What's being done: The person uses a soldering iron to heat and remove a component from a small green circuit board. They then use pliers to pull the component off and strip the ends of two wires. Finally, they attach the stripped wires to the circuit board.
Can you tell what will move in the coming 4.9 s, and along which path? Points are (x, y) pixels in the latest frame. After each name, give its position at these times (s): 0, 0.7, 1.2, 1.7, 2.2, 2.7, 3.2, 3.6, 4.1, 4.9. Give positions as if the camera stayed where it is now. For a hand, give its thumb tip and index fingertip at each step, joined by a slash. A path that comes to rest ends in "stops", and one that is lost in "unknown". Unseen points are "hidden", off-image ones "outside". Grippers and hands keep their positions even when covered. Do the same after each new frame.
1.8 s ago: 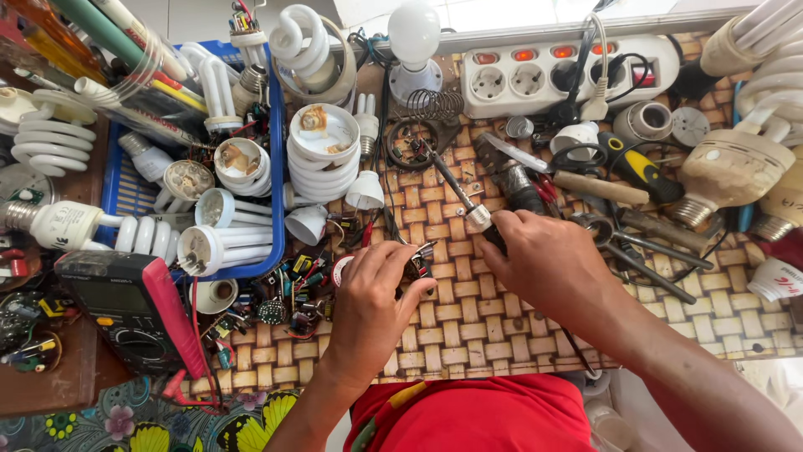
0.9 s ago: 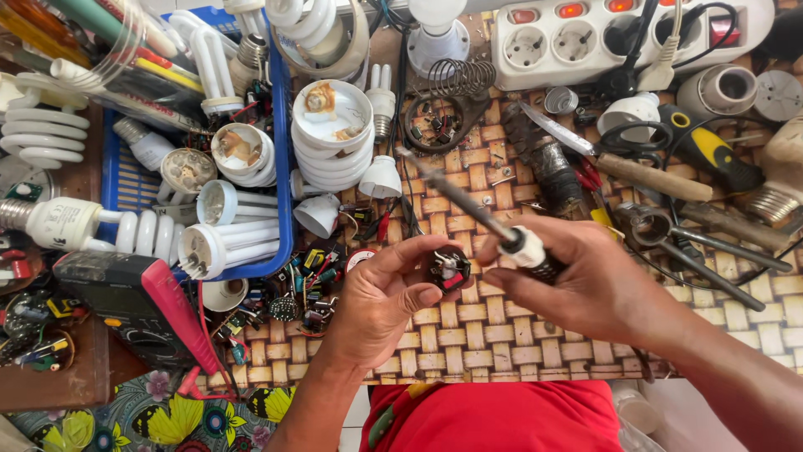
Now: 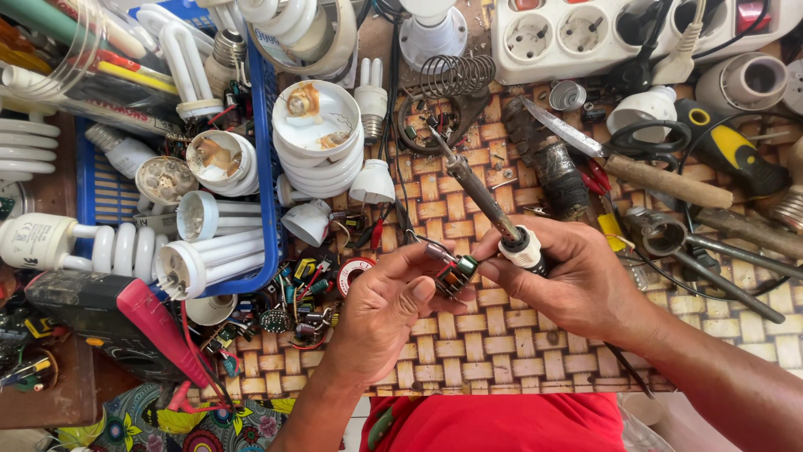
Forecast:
soldering iron with white collar: (512, 236) (517, 247) (522, 233) (517, 229) (519, 226) (531, 220) (563, 207) (563, 227) (560, 230) (547, 228)
small round green circuit board: (455, 275) (456, 267) (461, 268) (460, 266) (464, 260) (459, 249) (425, 232) (413, 228) (406, 223) (402, 225)
left hand: (428, 285)/(449, 250) (449, 296)/(438, 261) (444, 292)/(441, 250) (441, 284)/(437, 248) (450, 290)/(441, 257) (451, 273)/(450, 239) (409, 233)/(420, 209) (398, 227)/(410, 201) (392, 221)/(404, 198) (390, 218)/(405, 202)
right hand: (483, 270)/(480, 263) (484, 276)/(486, 266) (490, 269)/(489, 257) (487, 268)/(486, 256) (489, 264)/(491, 255) (503, 253)/(498, 236) (565, 229)/(566, 182) (562, 243)/(572, 209) (558, 248)/(563, 211) (549, 236)/(550, 210)

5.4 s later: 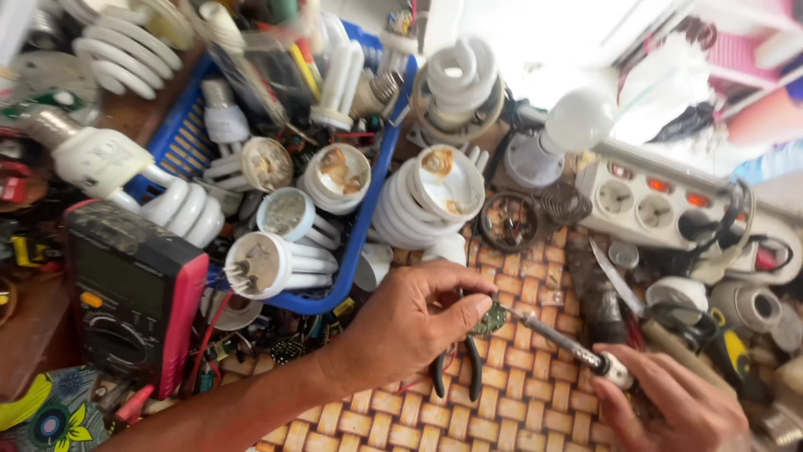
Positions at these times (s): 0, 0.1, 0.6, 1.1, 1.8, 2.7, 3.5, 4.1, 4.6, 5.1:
soldering iron with white collar: (600, 364) (598, 365) (595, 367) (593, 375) (583, 376) stops
left hand: (488, 301)/(498, 295) (488, 302)/(497, 298) (479, 304)/(490, 299) (480, 307)/(488, 301) (476, 304)/(484, 282) (478, 309)/(480, 282) (479, 312)/(480, 285) (484, 316)/(476, 291) (471, 293)/(483, 290) (475, 297)/(485, 286)
right hand: (597, 371)/(603, 347) (598, 371)/(603, 349) (592, 375)/(599, 348) (587, 391)/(595, 357) (578, 394)/(589, 360) (571, 393)/(593, 352) (573, 386)/(594, 350) stops

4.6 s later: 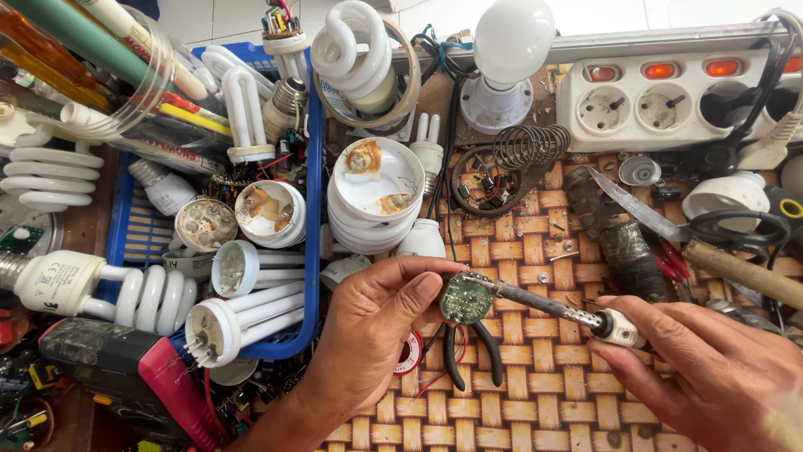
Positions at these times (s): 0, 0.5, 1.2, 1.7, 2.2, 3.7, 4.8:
soldering iron with white collar: (602, 324) (600, 327) (659, 322) (615, 334) (605, 329) stops
small round green circuit board: (465, 298) (461, 299) (455, 288) (462, 304) (462, 305) (465, 316) (489, 324)
left hand: (437, 283)/(456, 271) (442, 286)/(454, 268) (434, 280)/(444, 263) (443, 286)/(460, 276) (442, 287)/(461, 278) (449, 298)/(458, 290) (471, 311)/(474, 298)
right hand: (599, 341)/(612, 295) (597, 343)/(610, 299) (650, 331)/(684, 298) (610, 344)/(618, 309) (603, 336)/(610, 309) (601, 354)/(612, 316) (570, 361)/(577, 325)

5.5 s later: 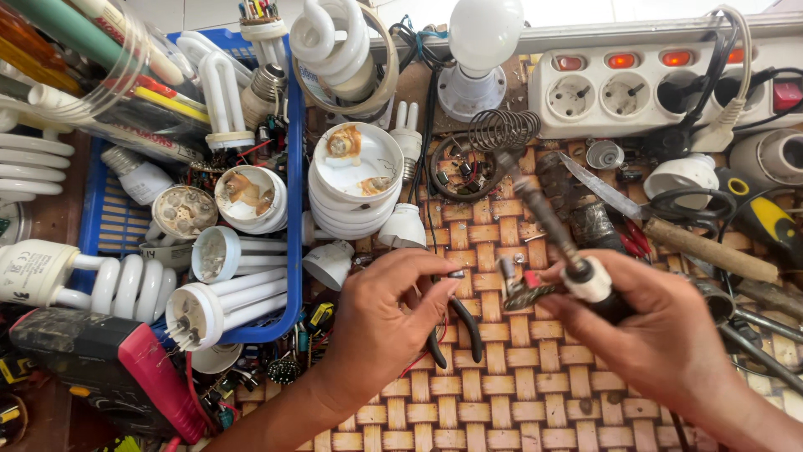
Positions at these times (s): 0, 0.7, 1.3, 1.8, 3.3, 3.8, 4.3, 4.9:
soldering iron with white collar: (580, 271) (577, 267) (586, 282) (600, 291) (579, 286) stops
small round green circuit board: (528, 291) (519, 293) (467, 298) (412, 257) (418, 259) stops
left hand: (456, 285)/(460, 272) (491, 330)/(471, 266) (487, 311)/(466, 276) (423, 269)/(401, 225) (431, 274)/(413, 235) (432, 276)/(415, 236) (430, 276)/(418, 236) (434, 268)/(422, 239)
right hand: (546, 308)/(543, 285) (537, 307)/(544, 288) (605, 305)/(567, 280) (596, 315)/(609, 266) (573, 302)/(588, 270) (573, 302)/(587, 270) (570, 300)/(588, 267) (564, 302)/(591, 263)

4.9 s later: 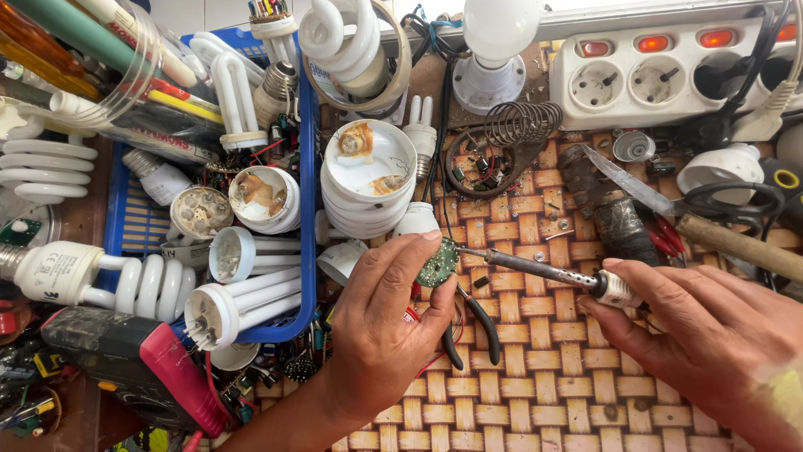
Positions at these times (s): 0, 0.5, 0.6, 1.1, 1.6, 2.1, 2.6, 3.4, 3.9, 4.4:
soldering iron with white collar: (600, 284) (607, 289) (610, 286) (602, 284) (603, 285) (605, 287) (619, 284) (616, 298) stops
left hand: (446, 268)/(433, 239) (444, 276)/(434, 239) (449, 276)/(434, 239) (453, 276)/(433, 239) (451, 276)/(433, 240) (448, 276)/(436, 239) (449, 282)/(434, 239) (440, 287)/(437, 243) stops
right hand: (586, 303)/(615, 263) (595, 308)/(628, 272) (597, 306)/(629, 268) (594, 303)/(620, 268) (595, 305)/(621, 268) (598, 305)/(623, 268) (611, 312)/(627, 268) (609, 327)/(621, 272) (603, 324)/(613, 276) (602, 322)/(613, 277)

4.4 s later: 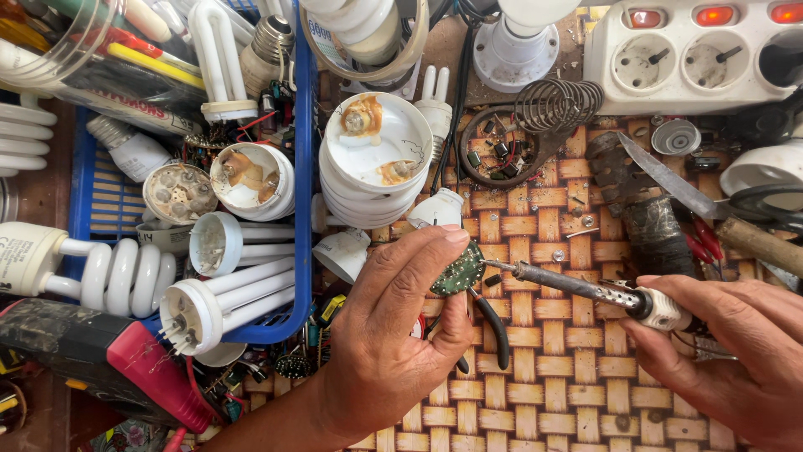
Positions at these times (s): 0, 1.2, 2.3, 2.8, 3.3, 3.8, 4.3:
soldering iron with white collar: (640, 303) (640, 299) (641, 296) (642, 298) (642, 302) (673, 292) (674, 289)
small round green circuit board: (457, 267) (459, 267) (463, 272) (462, 273) (461, 269) (462, 271) (472, 282)
left hand: (451, 287)/(457, 243) (454, 286)/(457, 245) (482, 288)/(457, 250) (476, 284)/(460, 250) (469, 283)/(459, 245) (464, 311)/(462, 249) (446, 295)/(465, 262)
right hand: (628, 330)/(645, 283) (630, 325)/(647, 281) (632, 322)/(648, 275) (631, 320)/(648, 278) (629, 325)/(652, 284) (660, 322)/(679, 271) (659, 316)/(681, 270)

